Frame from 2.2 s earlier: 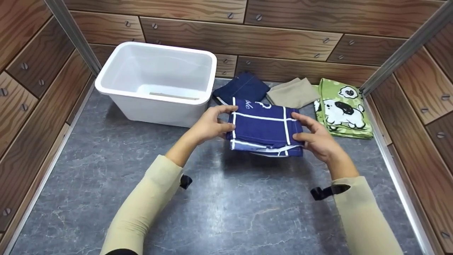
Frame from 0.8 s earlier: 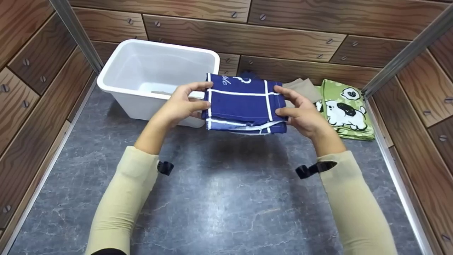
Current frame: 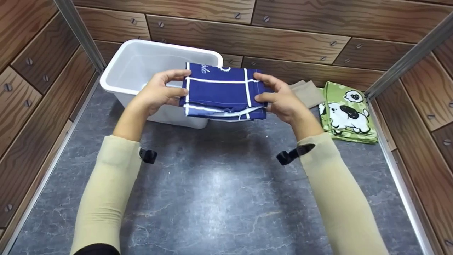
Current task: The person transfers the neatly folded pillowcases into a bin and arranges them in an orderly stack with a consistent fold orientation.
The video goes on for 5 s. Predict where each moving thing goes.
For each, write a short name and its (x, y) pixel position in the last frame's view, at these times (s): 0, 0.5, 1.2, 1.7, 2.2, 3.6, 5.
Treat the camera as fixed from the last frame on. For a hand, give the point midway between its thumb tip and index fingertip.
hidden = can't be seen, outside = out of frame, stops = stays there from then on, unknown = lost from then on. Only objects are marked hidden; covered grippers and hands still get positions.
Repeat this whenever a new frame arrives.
navy pillowcase with white grid lines: (224, 92) (215, 88) (199, 82) (190, 76) (181, 70) (170, 70) (170, 74)
left hand: (197, 88) (189, 84) (174, 79) (168, 73) (158, 66) (149, 66) (149, 68)
right hand: (260, 92) (253, 88) (236, 85) (229, 81) (220, 76) (206, 75) (202, 75)

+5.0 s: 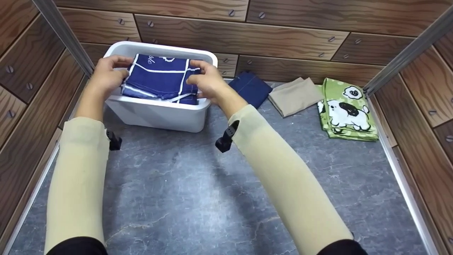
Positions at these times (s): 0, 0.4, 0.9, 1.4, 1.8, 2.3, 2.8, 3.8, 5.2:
navy pillowcase with white grid lines: (161, 79) (161, 80) (162, 80) (162, 82) (168, 96) stops
plain navy pillowcase with beige corner: (248, 90) (248, 90) (248, 90) (248, 90) (248, 90) (248, 90) (248, 90) (244, 94) (243, 104)
left hand: (140, 72) (140, 73) (141, 74) (141, 74) (142, 76) (153, 73) (209, 96) (251, 128) (246, 140)
right hand: (197, 78) (197, 78) (197, 78) (198, 78) (199, 77) (220, 74) (248, 95) (255, 117) unknown

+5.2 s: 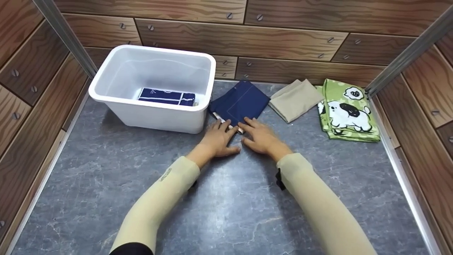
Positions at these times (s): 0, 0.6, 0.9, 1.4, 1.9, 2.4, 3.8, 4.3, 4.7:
plain navy pillowcase with beige corner: (240, 105) (240, 113) (241, 117) (249, 129) (253, 142) (252, 147) stops
left hand: (245, 141) (243, 150) (243, 153) (242, 158) (240, 165) (238, 169) (231, 147) (218, 139) (219, 138)

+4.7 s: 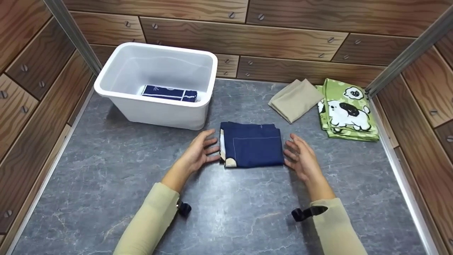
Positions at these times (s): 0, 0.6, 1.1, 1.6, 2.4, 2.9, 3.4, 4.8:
left hand: (220, 134) (225, 132) (226, 132) (228, 130) (233, 130) (232, 130) (232, 133) (235, 142)
right hand: (298, 140) (298, 139) (296, 138) (296, 137) (288, 135) (287, 136) (284, 137) (280, 146)

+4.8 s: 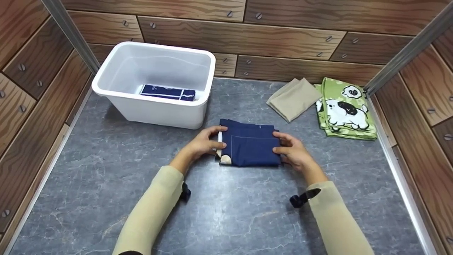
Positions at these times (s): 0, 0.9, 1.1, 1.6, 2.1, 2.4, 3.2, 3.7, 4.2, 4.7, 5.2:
plain navy pillowcase with beige corner: (249, 144) (253, 139) (254, 138) (256, 133) (259, 129) (260, 126) (260, 119) (254, 113) (247, 106) (236, 99) (220, 92)
left hand: (234, 141) (236, 137) (237, 135) (237, 130) (239, 126) (240, 123) (238, 116) (233, 110) (224, 103) (213, 96) (198, 89)
right hand: (278, 145) (284, 141) (285, 140) (287, 135) (291, 131) (293, 128) (294, 121) (290, 115) (282, 108) (272, 100) (259, 93)

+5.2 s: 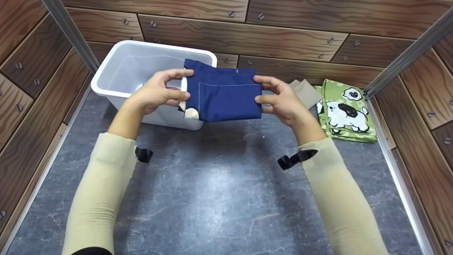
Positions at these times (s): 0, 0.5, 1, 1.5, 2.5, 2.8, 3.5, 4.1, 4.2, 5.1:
plain navy pillowcase with beige corner: (222, 93) (213, 87) (202, 84) (193, 79) (177, 73) (172, 72) (168, 73) stops
left hand: (200, 90) (190, 85) (181, 82) (171, 76) (157, 66) (155, 64) (155, 62) (153, 65) stops
right hand: (261, 94) (251, 88) (240, 86) (231, 83) (213, 77) (208, 76) (201, 77) stops

